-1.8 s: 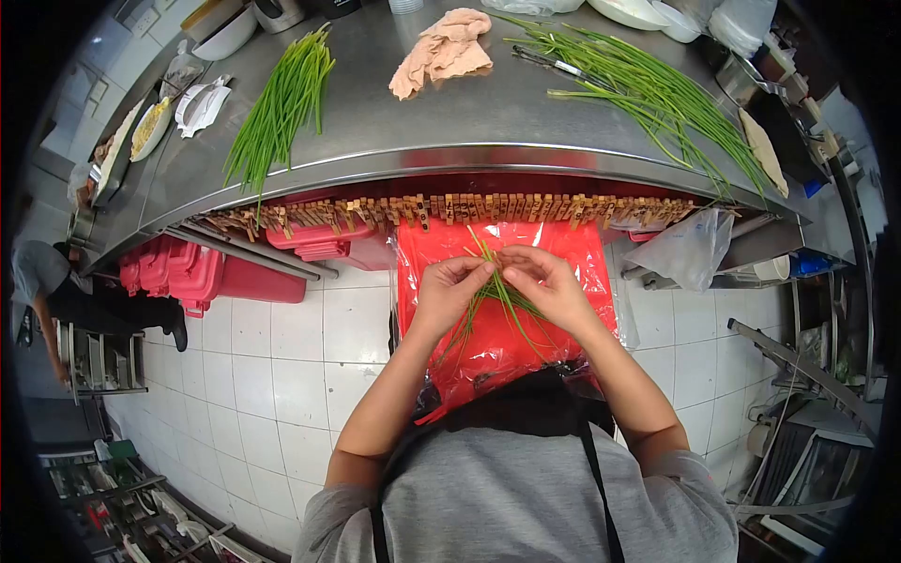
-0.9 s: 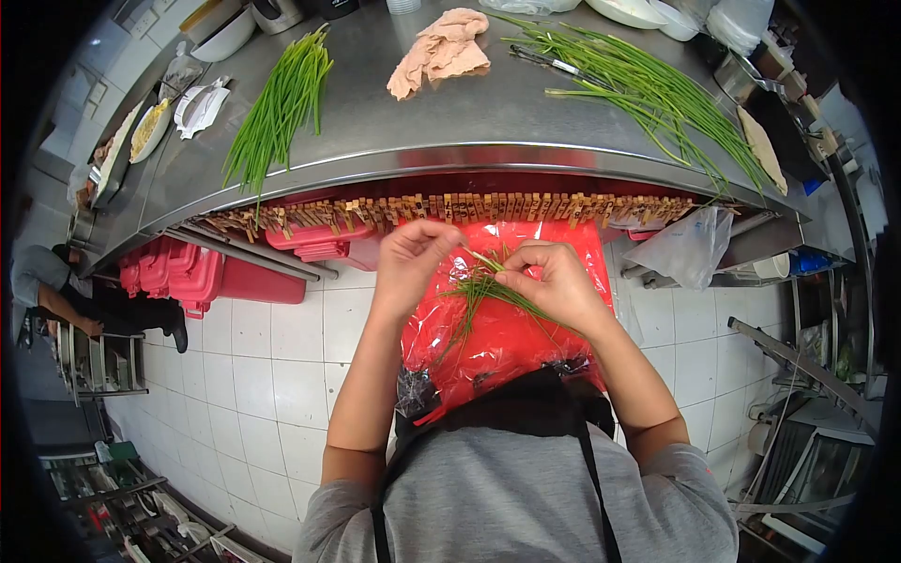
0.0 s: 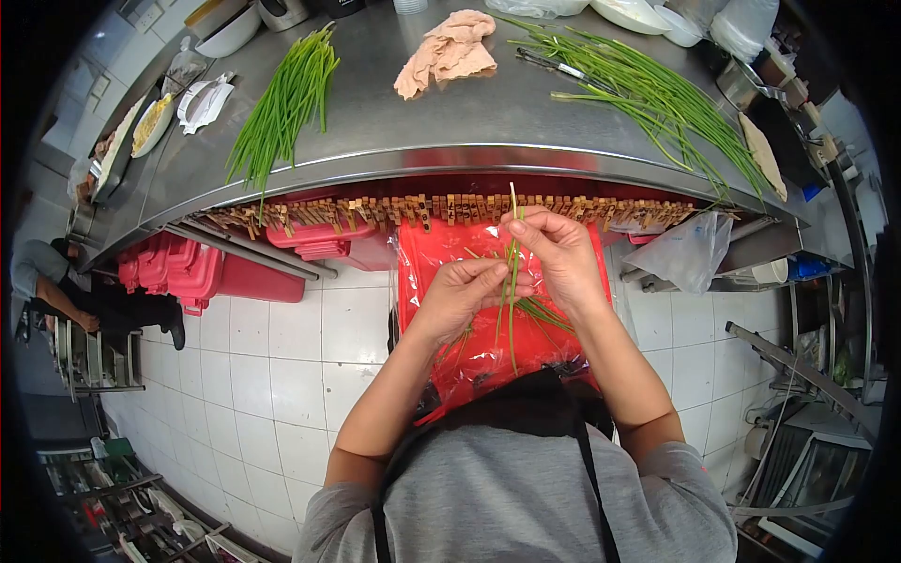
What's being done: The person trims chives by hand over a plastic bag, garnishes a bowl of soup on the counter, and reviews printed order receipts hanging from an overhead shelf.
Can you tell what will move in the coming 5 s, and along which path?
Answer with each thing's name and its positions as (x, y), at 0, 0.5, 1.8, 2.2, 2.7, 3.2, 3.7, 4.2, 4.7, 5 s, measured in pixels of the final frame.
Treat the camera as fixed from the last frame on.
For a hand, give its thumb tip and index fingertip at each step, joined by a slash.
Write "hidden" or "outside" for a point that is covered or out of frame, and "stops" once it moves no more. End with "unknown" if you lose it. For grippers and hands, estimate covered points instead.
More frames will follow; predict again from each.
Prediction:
green chive stalk: (512, 260) (528, 259) (537, 229) (531, 229) (298, 73) hidden hidden hidden hidden hidden
green chive stalk: hidden hidden hidden hidden hidden hidden (524, 292) (523, 285) (510, 271) (515, 283)
left hand: (498, 262)/(519, 269) (499, 295)/(511, 291) (496, 295)/(509, 292) (488, 294)/(498, 296) (481, 302)/(489, 303) (461, 315)/(461, 299) (467, 321)/(468, 312) (472, 246)/(476, 240) (482, 240)/(490, 240) (472, 241)/(496, 246)
right hand: (515, 226)/(510, 225) (539, 217)/(536, 217) (548, 203)/(546, 209) (530, 201)/(534, 208) (284, 28)/(280, 45) (319, 126)/(299, 125) (524, 304)/(525, 292) (526, 298)/(521, 294) (492, 256)/(492, 251) (524, 229)/(516, 228)

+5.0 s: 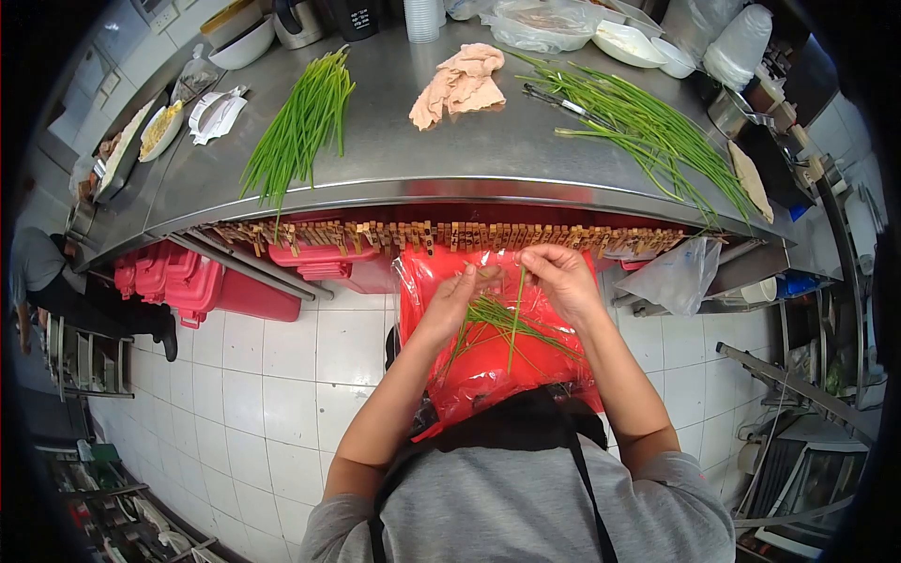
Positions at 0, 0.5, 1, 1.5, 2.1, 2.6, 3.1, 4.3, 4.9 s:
green chive stalk: (518, 307) (519, 276) (492, 291) (415, 250) hidden hidden hidden hidden hidden
green chive stalk: hidden hidden hidden hidden hidden (517, 300) (504, 310) (501, 297) (496, 279)
left hand: (477, 267)/(499, 272) (492, 310)/(505, 308) (476, 304)/(486, 304) (440, 298)/(453, 302) (468, 343)/(469, 325) (466, 328)/(469, 315) (474, 283)/(481, 287) (492, 284)/(497, 278) (491, 290)/(506, 290)
right hand: (527, 257)/(519, 255) (544, 236)/(539, 229) (503, 260)/(503, 255) (420, 214)/(415, 210) (398, 266)/(409, 286) (523, 309)/(524, 311) (510, 312)/(504, 319) (492, 259)/(490, 260) (496, 242)/(492, 244)

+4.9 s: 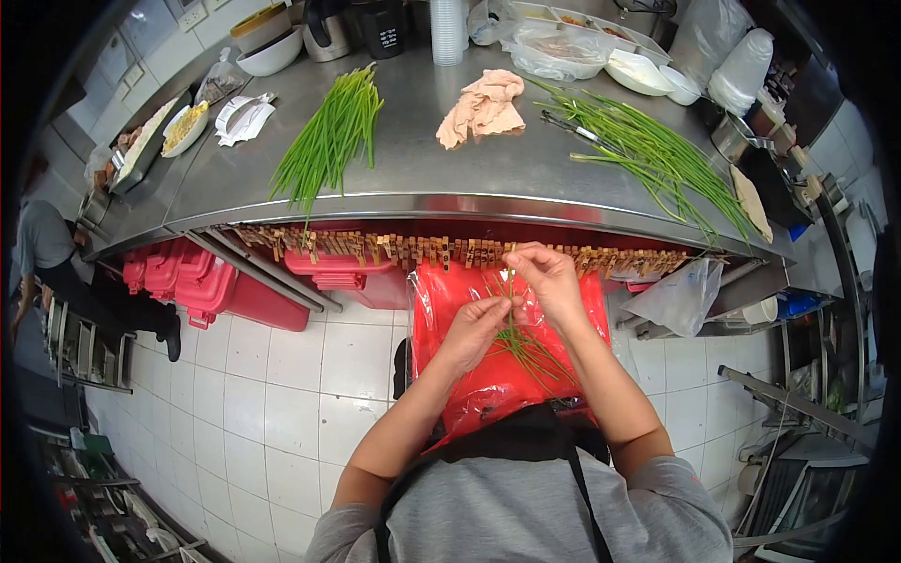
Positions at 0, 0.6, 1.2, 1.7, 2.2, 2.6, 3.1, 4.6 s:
green chive stalk: (511, 293) (490, 286) hidden hidden hidden hidden hidden hidden
left hand: (506, 302)/(520, 303) (478, 306)/(492, 308) (490, 348)/(496, 336) (473, 336)/(473, 320) (481, 312)/(474, 293) (474, 285)/(477, 283) (502, 295)/(511, 284) (473, 334)/(486, 333)
right hand: (512, 258)/(508, 259) (490, 235)/(487, 240) (367, 68)/(400, 66) (508, 315)/(511, 311) (529, 320)/(532, 319) (522, 327)/(523, 324) (503, 279)/(501, 286) (326, 136)/(374, 89)

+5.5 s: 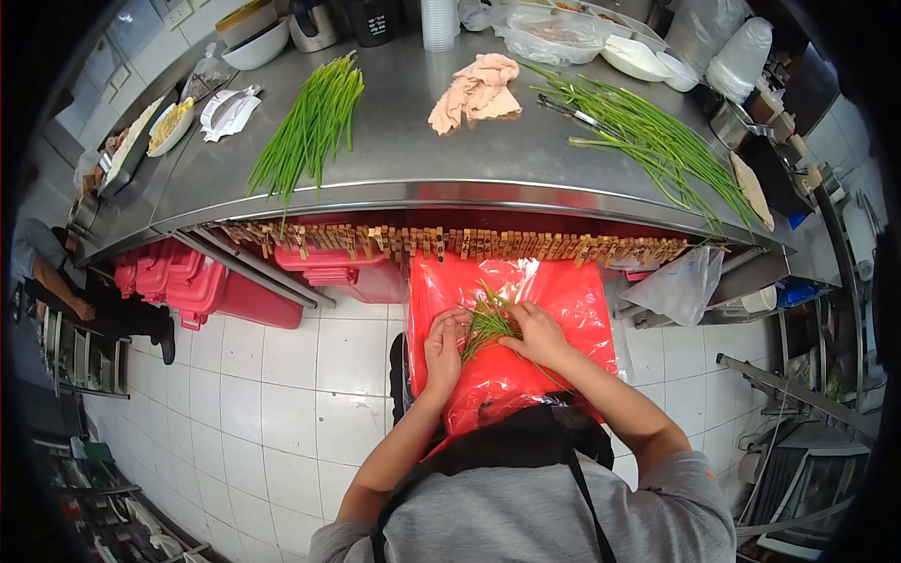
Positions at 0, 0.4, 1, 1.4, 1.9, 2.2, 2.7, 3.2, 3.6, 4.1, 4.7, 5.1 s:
green chive stalk: (510, 317) (521, 313) (513, 308) (515, 310) (495, 305) (483, 303) (495, 288) (506, 279) (495, 284) (511, 261) (457, 189) hidden
left hand: (448, 319)/(462, 313) (462, 317)/(475, 313) (466, 273)/(470, 273) (491, 282)/(493, 281) (472, 273)/(473, 271) (453, 263)/(454, 263) (464, 254)/(482, 242) (489, 310)/(494, 299) (476, 293)/(482, 295) (472, 304)/(486, 303) (454, 305)/(463, 308) (455, 318)/(469, 327)
right hand: (508, 324)/(510, 316) (538, 317)/(532, 319) (529, 321)/(522, 326) (506, 301)/(504, 290) (515, 322)/(515, 300) (503, 339)/(506, 334) (494, 273)/(490, 269) (514, 252)/(512, 250) (508, 258)/(507, 259) (530, 229)/(529, 231) (475, 147)/(470, 151) (367, 62)/(377, 63)

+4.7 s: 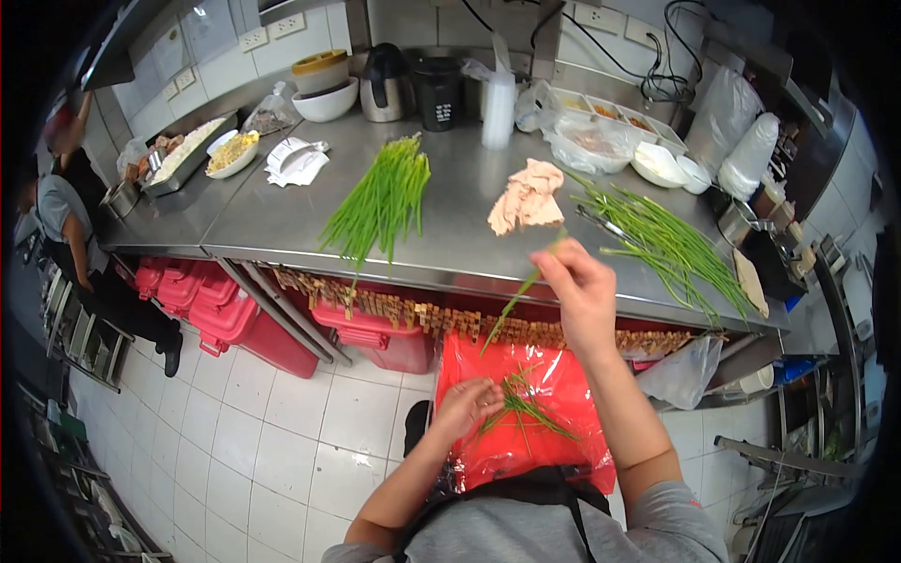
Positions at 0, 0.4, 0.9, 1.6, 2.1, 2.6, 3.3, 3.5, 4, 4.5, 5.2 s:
thin chive sprigs: hidden hidden hidden (544, 381) (526, 361) (512, 356) (509, 375) (525, 375) (552, 375) (523, 371) (537, 361)
left hand: (484, 381)/(492, 385) (482, 393)/(493, 402) (466, 388)/(474, 383) (493, 376)/(498, 370) (484, 384)/(488, 375) (473, 387)/(476, 378) (488, 367)/(496, 365) (524, 399)/(531, 397) (509, 377)/(505, 366) (513, 377)/(516, 377) (515, 390)/(522, 389)
right hand: (540, 261)/(534, 263) (435, 149)/(441, 150) (507, 382)/(511, 376) (556, 388)/(552, 390) (535, 364)/(536, 359) (510, 369)/(516, 367) (512, 380)/(510, 387) (523, 365)/(516, 371) (552, 373)/(562, 358) (525, 359)/(516, 364) (548, 338)/(538, 344)

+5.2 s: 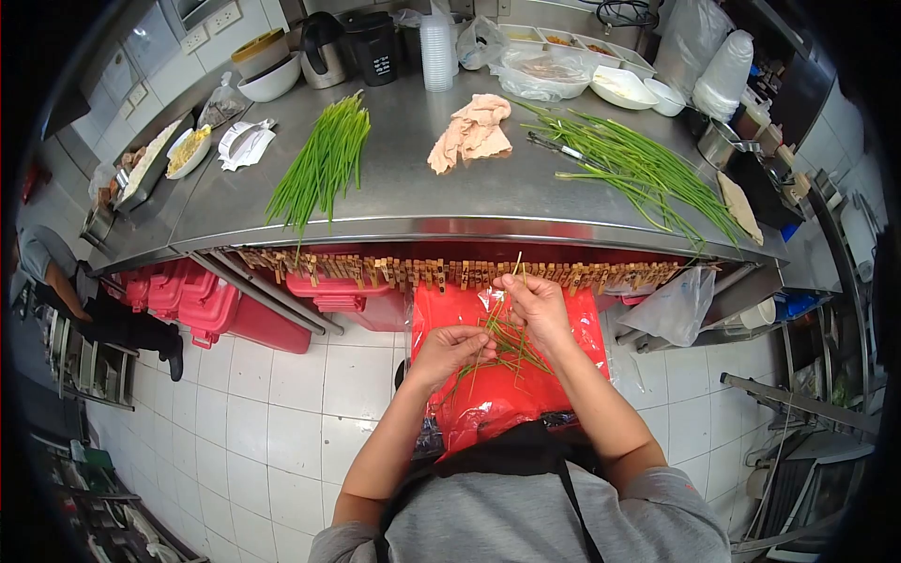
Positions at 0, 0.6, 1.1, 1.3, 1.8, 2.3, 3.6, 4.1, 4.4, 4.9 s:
thin chive sprigs: (500, 303) (502, 281) (518, 274) (513, 253) hidden hidden hidden hidden hidden hidden
left hand: (481, 337)/(490, 334) (483, 334)/(492, 329) (482, 336)/(492, 338) (474, 336)/(487, 342) (481, 354)/(487, 348) (447, 347)/(455, 338) (473, 360)/(467, 339) stops
right hand: (507, 276)/(498, 284) (517, 257)/(503, 265) (539, 240)/(519, 257) (537, 218)/(515, 241) (352, 74)/(360, 96) (346, 142)/(358, 123) (480, 346)/(477, 349) (488, 340)/(482, 342) (481, 343)/(479, 347) (496, 326)/(499, 337)

